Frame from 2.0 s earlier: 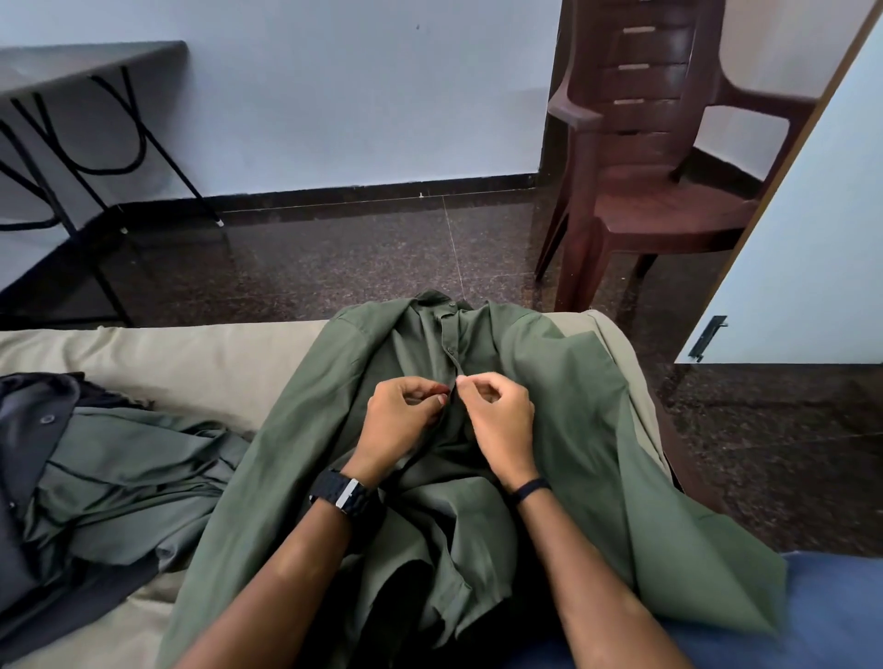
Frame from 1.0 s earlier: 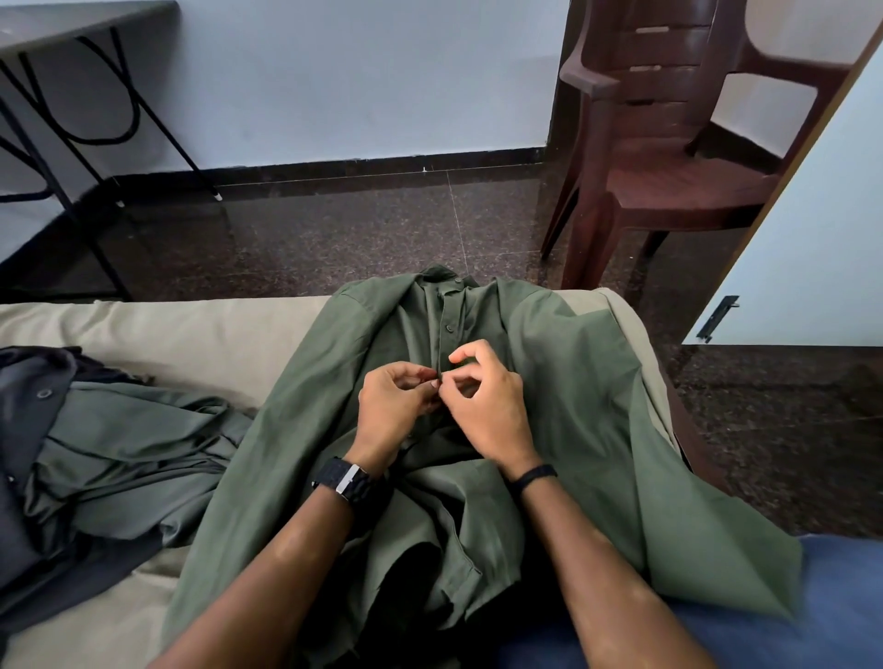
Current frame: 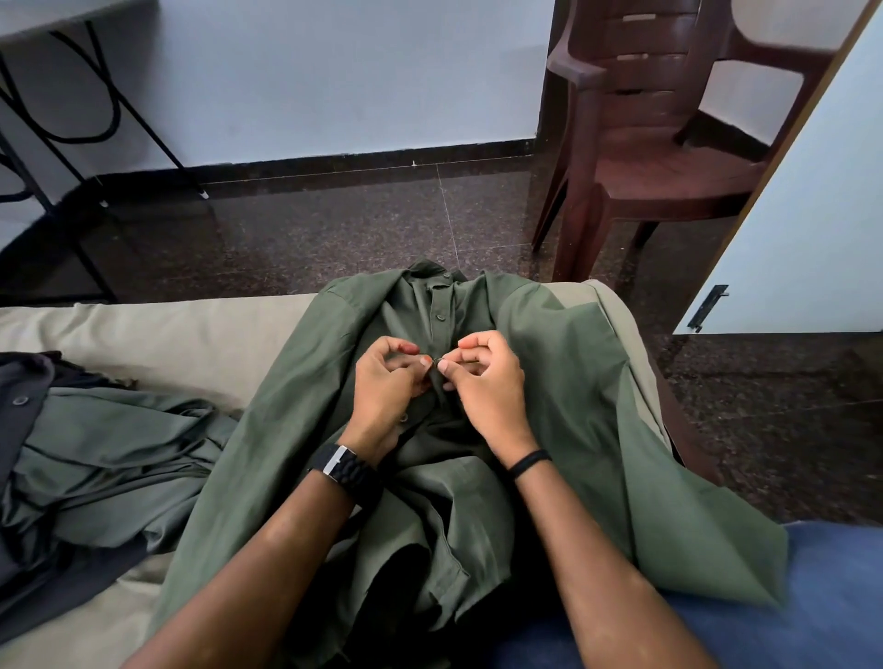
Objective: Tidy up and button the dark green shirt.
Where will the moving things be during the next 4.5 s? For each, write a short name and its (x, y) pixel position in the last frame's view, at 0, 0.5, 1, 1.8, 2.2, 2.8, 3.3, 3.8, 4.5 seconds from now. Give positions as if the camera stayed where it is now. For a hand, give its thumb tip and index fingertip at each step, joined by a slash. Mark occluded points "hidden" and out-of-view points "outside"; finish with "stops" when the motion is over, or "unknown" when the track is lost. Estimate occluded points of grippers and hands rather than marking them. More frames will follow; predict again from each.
dark green button-up shirt: (435, 441) (429, 433) (431, 444) (430, 448) (423, 456) (422, 463) (436, 460) (436, 462) (428, 466)
left hand: (424, 361)/(417, 353) (453, 336)/(446, 329) (424, 399)/(427, 393) (418, 406)/(420, 395) (408, 402)/(423, 409) (428, 402)/(437, 401) (416, 374)/(421, 368) (435, 386)/(432, 383) (430, 389)/(418, 385)
right hand: (444, 363)/(460, 347) (445, 382)/(447, 365) (454, 386)/(453, 364) (429, 379)/(433, 376) (405, 392)/(425, 390) (428, 385)/(439, 401) (495, 388)/(477, 391) (478, 420)/(479, 396) (439, 407)/(454, 378)

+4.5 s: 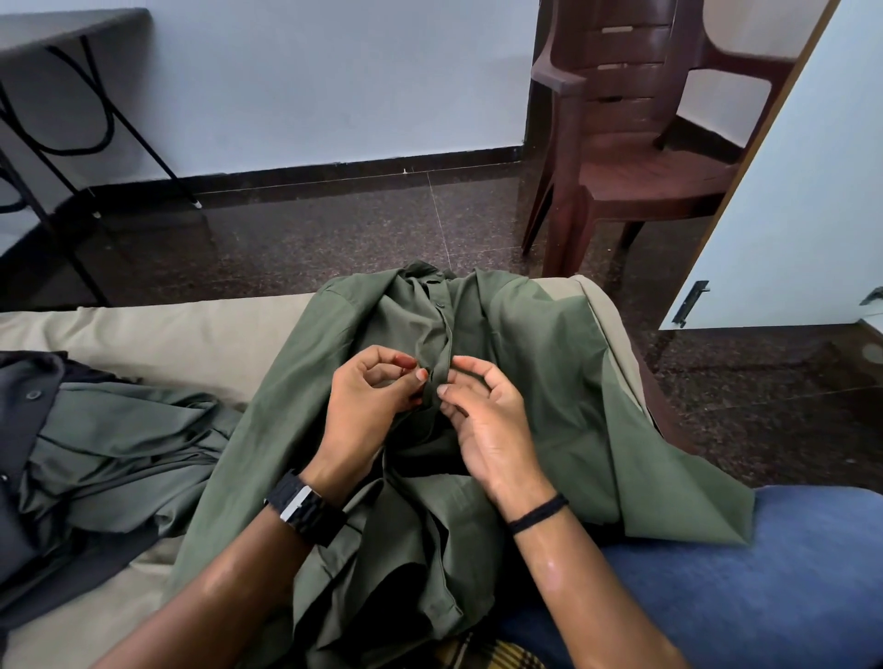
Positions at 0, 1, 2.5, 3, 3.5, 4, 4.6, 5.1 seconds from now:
dark green button-up shirt: (425, 444) (411, 450) (417, 451) (424, 452) (438, 421) (455, 422) (454, 431) (454, 433)
left hand: (425, 373)/(414, 369) (420, 386)/(410, 376) (418, 372)/(391, 370) (416, 382)/(396, 379) (489, 314)/(466, 304) (496, 348)/(492, 339) (480, 391)/(484, 392) (459, 372)/(469, 383)
right hand: (434, 390)/(447, 362) (437, 399)/(437, 370) (429, 389)/(448, 360) (432, 386)/(452, 362) (476, 335)/(483, 320) (508, 365)/(508, 379) (473, 382)/(514, 369) (471, 376)/(487, 365)

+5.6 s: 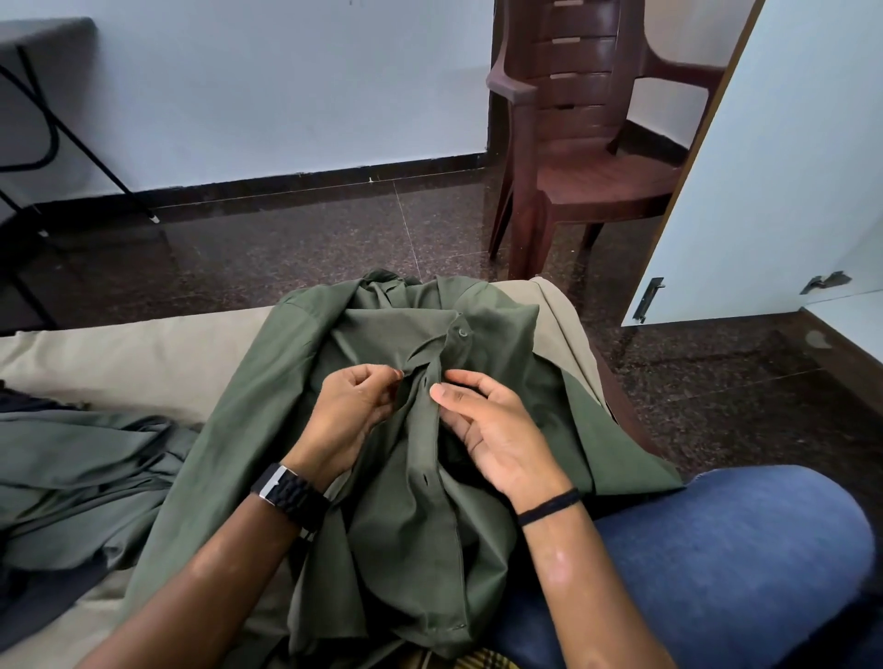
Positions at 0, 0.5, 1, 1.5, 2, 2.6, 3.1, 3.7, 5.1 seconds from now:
dark green button-up shirt: (414, 444) (404, 448) (400, 448) (398, 450) (403, 453) (406, 452) (431, 442) (439, 444) (428, 450)
left hand: (402, 373)/(406, 378) (414, 379)/(410, 365) (415, 383)/(421, 375) (415, 389)/(421, 381) (413, 388)/(404, 380) (413, 373)/(396, 360) (457, 362)/(438, 350) (477, 360)/(458, 339) (440, 372)/(435, 380)
right hand: (430, 393)/(441, 372) (431, 391)/(445, 356) (428, 391)/(438, 356) (422, 389)/(437, 360) (420, 393)/(441, 369) (423, 385)/(446, 362) (465, 370)/(483, 368) (489, 366)/(506, 350) (473, 379)/(496, 368)

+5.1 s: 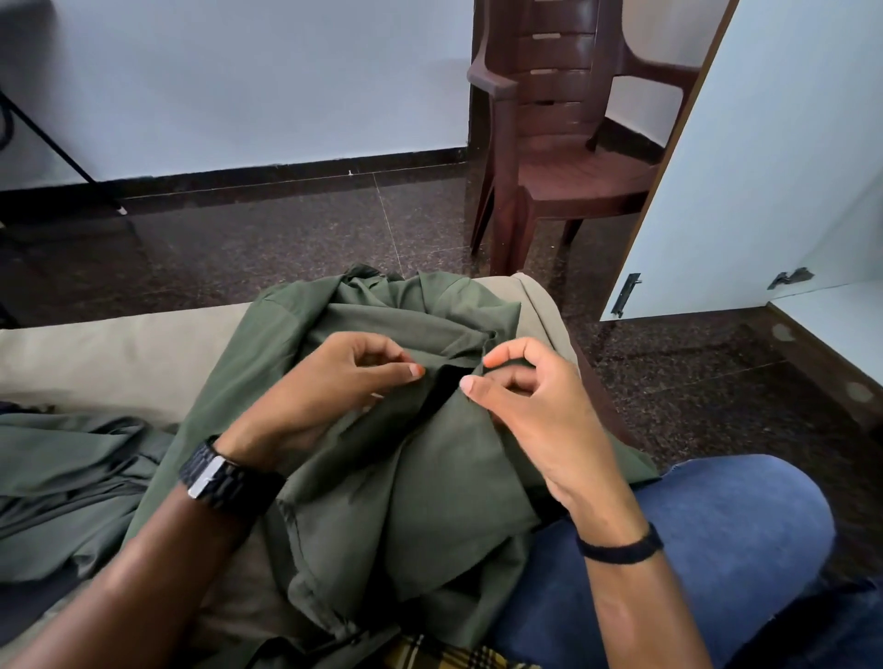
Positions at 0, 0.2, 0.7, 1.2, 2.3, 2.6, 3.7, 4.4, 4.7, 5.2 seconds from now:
left hand: (425, 370)/(421, 378) (440, 398)/(435, 399) (426, 400)/(423, 404) (428, 393)/(433, 405) (435, 381)/(437, 382) (430, 381)/(435, 389) (415, 393)/(424, 399) (417, 392)/(420, 384) (416, 389)/(414, 368) (417, 408)/(430, 386)
right hand: (458, 377)/(481, 365) (434, 384)/(460, 367) (439, 383)/(450, 362) (435, 398)/(450, 367) (445, 389)/(470, 365) (433, 396)/(457, 366) (421, 405)/(441, 370) (422, 401)/(458, 374) (430, 405)/(461, 379) (435, 373)/(462, 331)

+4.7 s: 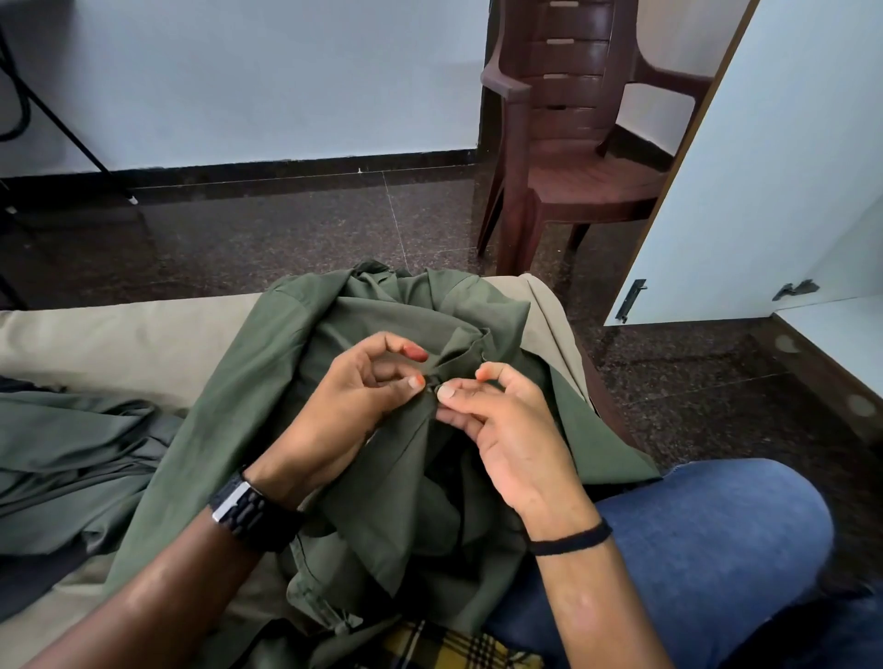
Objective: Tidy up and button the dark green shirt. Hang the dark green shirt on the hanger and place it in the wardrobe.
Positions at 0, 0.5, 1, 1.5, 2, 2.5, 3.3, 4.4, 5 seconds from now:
dark green button-up shirt: (414, 448) (412, 448) (394, 459) (403, 444) (401, 457) (388, 438) (388, 438) (388, 438) (398, 441)
blue plastic hanger: hidden hidden hidden hidden hidden outside outside (186, 274) (457, 190)
left hand: (425, 379)/(423, 359) (424, 399)/(438, 379) (364, 441)/(350, 448) (346, 441)/(345, 433) (350, 493)/(349, 423) (181, 442)/(182, 416) outside (146, 378)/(92, 366) (341, 306)/(341, 289)
right hand: (438, 396)/(470, 372) (443, 367)/(470, 327) (371, 463)/(365, 463) (423, 421)/(410, 407) (391, 486)/(400, 487) (233, 436)/(222, 437) outside (256, 330)/(264, 351) (468, 206)/(505, 224)

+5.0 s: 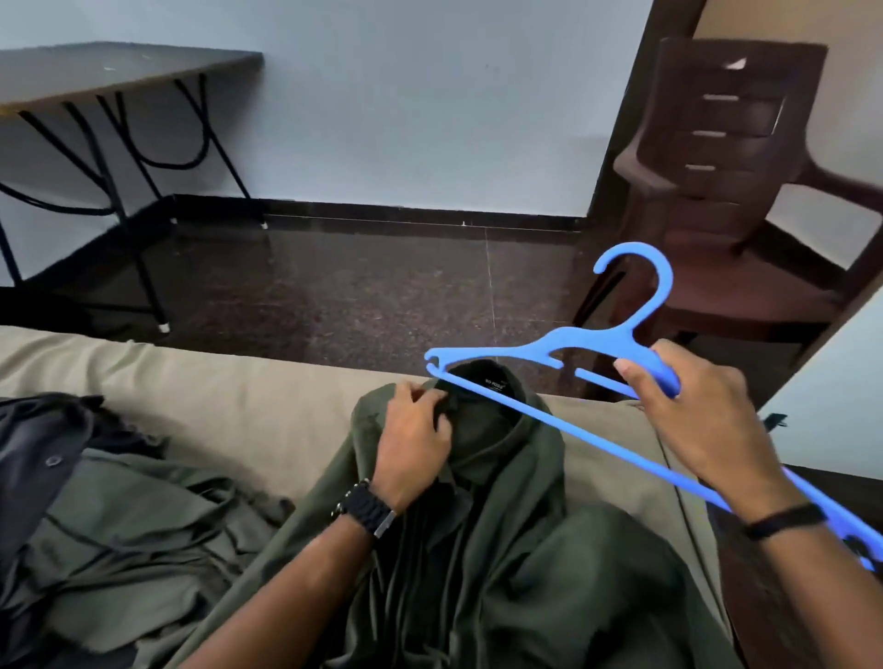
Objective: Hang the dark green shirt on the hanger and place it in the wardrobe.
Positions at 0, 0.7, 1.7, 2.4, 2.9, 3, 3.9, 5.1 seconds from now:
dark green button-up shirt: (462, 552) (460, 538) (434, 532) (432, 534) (445, 519) (447, 520) (458, 508) (451, 544)
blue plastic hanger: (614, 345) (538, 355) (459, 318) (436, 305) (436, 307) (446, 315) (469, 292) (475, 364)
left hand: (441, 416)/(443, 394) (466, 371)/(479, 338) (421, 335)/(448, 299) (397, 322)/(425, 290) (401, 324)/(426, 292) (422, 331)/(434, 313) (464, 302)/(455, 305) (466, 461)/(461, 431)
right hand: (620, 360)/(665, 392) (546, 366)/(589, 387) (503, 416)/(507, 407) (590, 410)/(584, 398) (622, 369)/(616, 362) (629, 362)/(618, 357) (567, 376)/(552, 348) (472, 517)/(471, 472)

